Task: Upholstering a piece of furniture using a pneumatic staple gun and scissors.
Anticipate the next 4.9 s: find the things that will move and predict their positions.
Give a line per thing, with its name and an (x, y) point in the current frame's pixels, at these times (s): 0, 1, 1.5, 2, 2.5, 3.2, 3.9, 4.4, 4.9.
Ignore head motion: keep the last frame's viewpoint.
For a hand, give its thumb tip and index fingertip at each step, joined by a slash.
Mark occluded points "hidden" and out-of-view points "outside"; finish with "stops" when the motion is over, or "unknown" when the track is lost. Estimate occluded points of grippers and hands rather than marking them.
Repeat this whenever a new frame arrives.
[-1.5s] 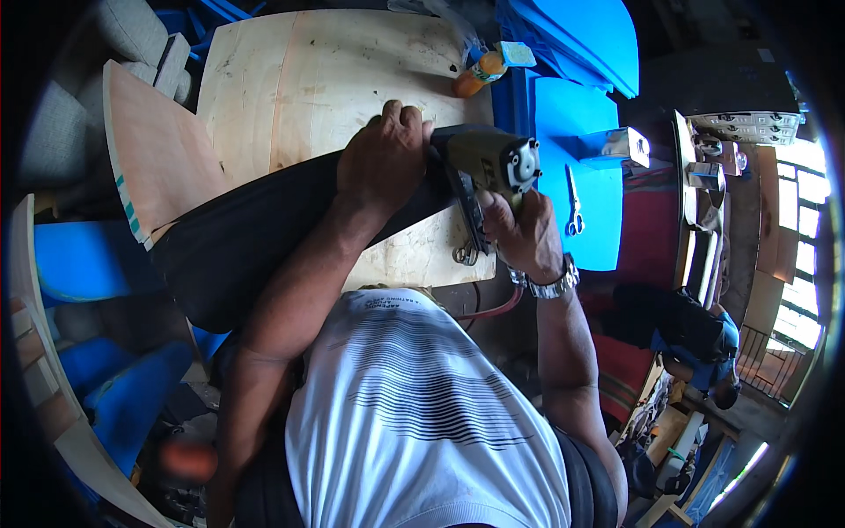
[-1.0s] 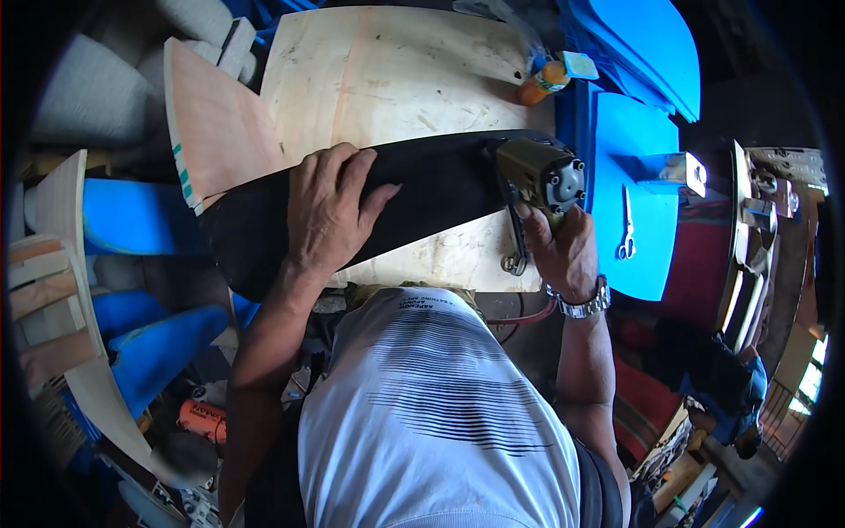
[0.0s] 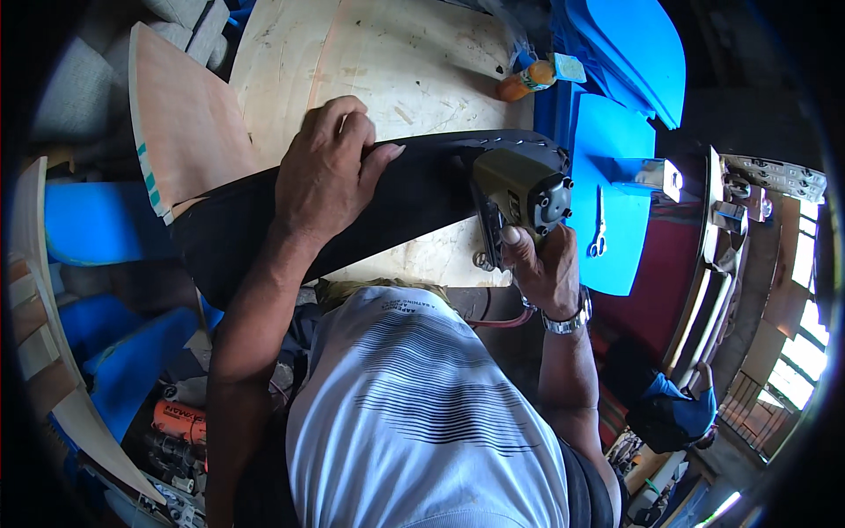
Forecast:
olive-green pneumatic staple gun: (518, 195) (476, 198) (471, 190) (465, 198) (460, 187) (396, 206) (400, 197) (404, 204) (368, 202)
plywood furniture piece covered in black fabric: (357, 205) (301, 221) (313, 220) (327, 218) (311, 222) (296, 236) (278, 231) (274, 229) (256, 233)
left hand: (396, 146)/(372, 133) (378, 136)/(378, 115) (277, 207)/(255, 179) (305, 181)/(274, 182) (299, 165)/(277, 141) (296, 161)/(290, 136) (245, 217)/(229, 199) (239, 199)/(224, 200) (232, 192)/(211, 174)
right hand: (496, 233)/(509, 235) (444, 244)/(480, 249) (437, 234)/(469, 244) (433, 241)/(464, 239) (427, 236)/(455, 234) (365, 254)/(406, 251) (363, 246)/(401, 245) (368, 254)/(412, 259) (337, 256)/(384, 258)

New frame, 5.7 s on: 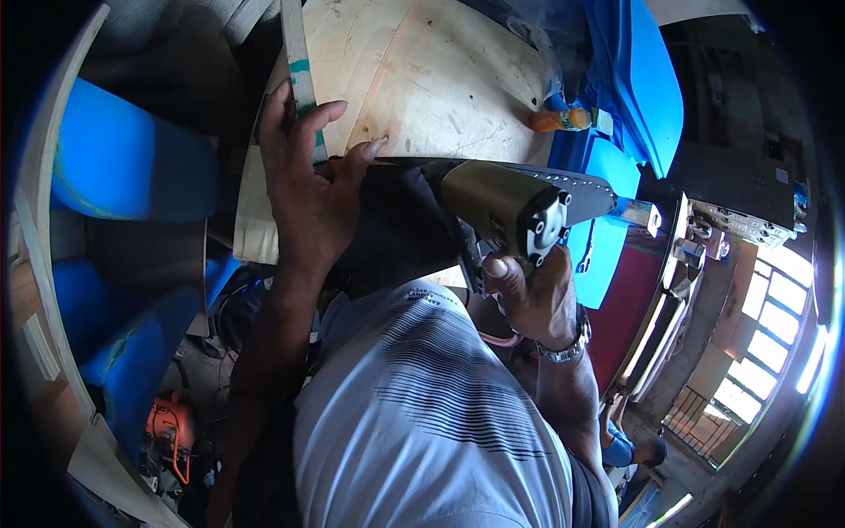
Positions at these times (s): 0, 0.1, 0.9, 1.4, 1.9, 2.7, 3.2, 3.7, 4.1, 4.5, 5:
olive-green pneumatic staple gun: (502, 211) (481, 216) (443, 213) (497, 300) (492, 308) (469, 241) (484, 239) (500, 246) (478, 242) (471, 244) (478, 272)
plywood furniture piece covered in black fabric: (403, 218) (398, 217) (385, 232) (455, 212) (493, 218) (515, 225) (462, 194) (445, 173) (481, 189) (401, 165) (450, 198)
left hand: (369, 144)/(343, 103) (373, 143)/(344, 105) (298, 146)/(300, 104) (324, 111)/(303, 80) (475, 252)/(496, 177) (571, 212)/(587, 168) (586, 181)/(600, 145) (568, 181)/(574, 135) (432, 154)/(406, 119) (288, 202)/(254, 194) (311, 283)/(289, 247)
right hand: (474, 267)/(490, 257) (457, 274)/(483, 257) (424, 278)/(467, 257) (480, 331)/(493, 321) (473, 314)/(472, 316) (450, 254)/(458, 232) (460, 240)/(465, 227) (482, 246)/(484, 237) (454, 254)/(469, 236) (444, 256)/(461, 233) (601, 164)/(590, 151)

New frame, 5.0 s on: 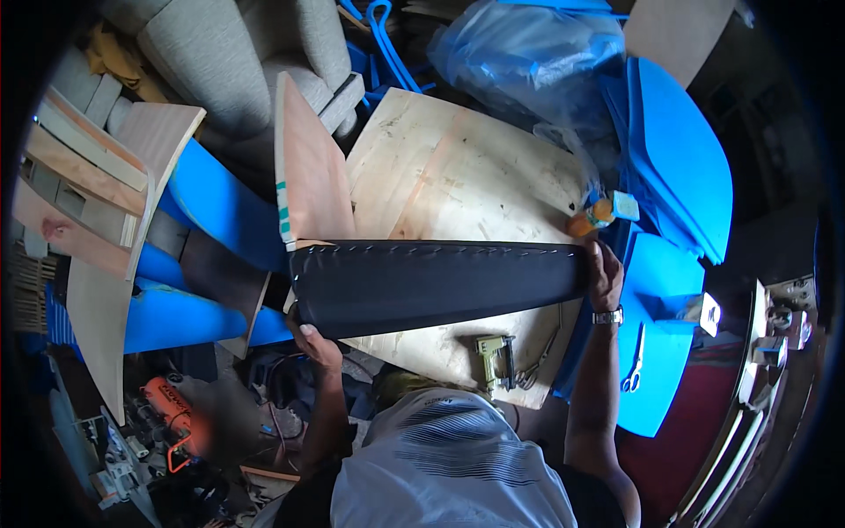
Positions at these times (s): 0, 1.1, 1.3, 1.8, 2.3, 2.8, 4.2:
plywood furniture piece covered in black fabric: (409, 275) (441, 258) (433, 265) (490, 280) (469, 274) (471, 287) (471, 287)
dark metal scissors: (537, 364) (537, 364) (537, 364) (537, 364) (546, 357) (574, 347) (579, 242)
strip of black fabric: hidden hidden hidden (500, 236) (500, 236) (507, 240) (540, 252)
left hand: (300, 322)/(301, 299) (406, 85)/(394, 93) (456, 140)/(441, 141) (470, 205)/(459, 186) (471, 220)/(438, 193) (513, 241)/(490, 227) (542, 252)/(541, 242)
right hand: (603, 245)/(597, 237) (497, 328)/(486, 337) (466, 357)/(462, 365) (502, 376)/(504, 377) (509, 377)/(513, 377) (521, 380)/(528, 376) (548, 278)/(544, 250)

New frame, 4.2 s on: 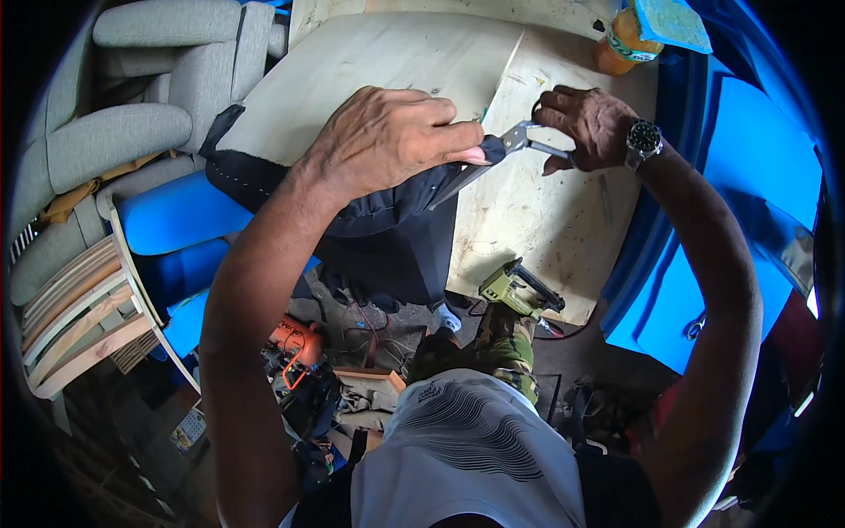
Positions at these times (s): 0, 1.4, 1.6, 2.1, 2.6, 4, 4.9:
dark metal scissors: (508, 143) (506, 164) (523, 174) (492, 207) (436, 263) (283, 311) (166, 225)
strip of black fabric: (429, 178) (452, 159) (450, 162) (451, 141) (358, 148) (254, 171) (233, 130)
left hand: (466, 157)/(463, 136) (412, 182)/(399, 159) (415, 169)/(411, 148) (410, 156)/(413, 137) (431, 172)/(425, 156) (195, 134)/(188, 101) (255, 103)/(259, 94)
right hand: (549, 166)/(538, 116) (569, 188)/(558, 133) (570, 201)/(572, 155) (548, 248)/(563, 198) (465, 283)/(512, 215) (345, 339)/(362, 347) (196, 232)/(233, 243)

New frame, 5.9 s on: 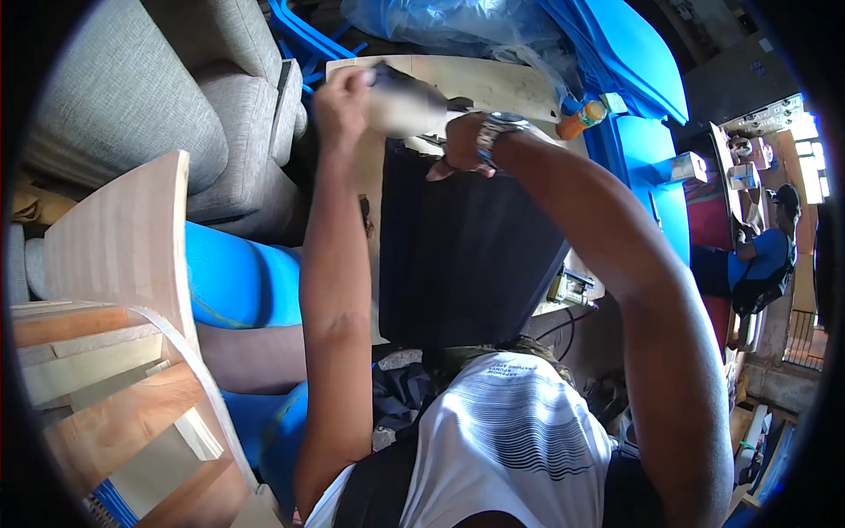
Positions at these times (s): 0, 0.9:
dark metal scissors: (433, 143) (568, 248)
left hand: (368, 80)/(365, 78) (446, 374)/(448, 381)
right hand: (426, 178)/(480, 169) (565, 269)/(570, 267)

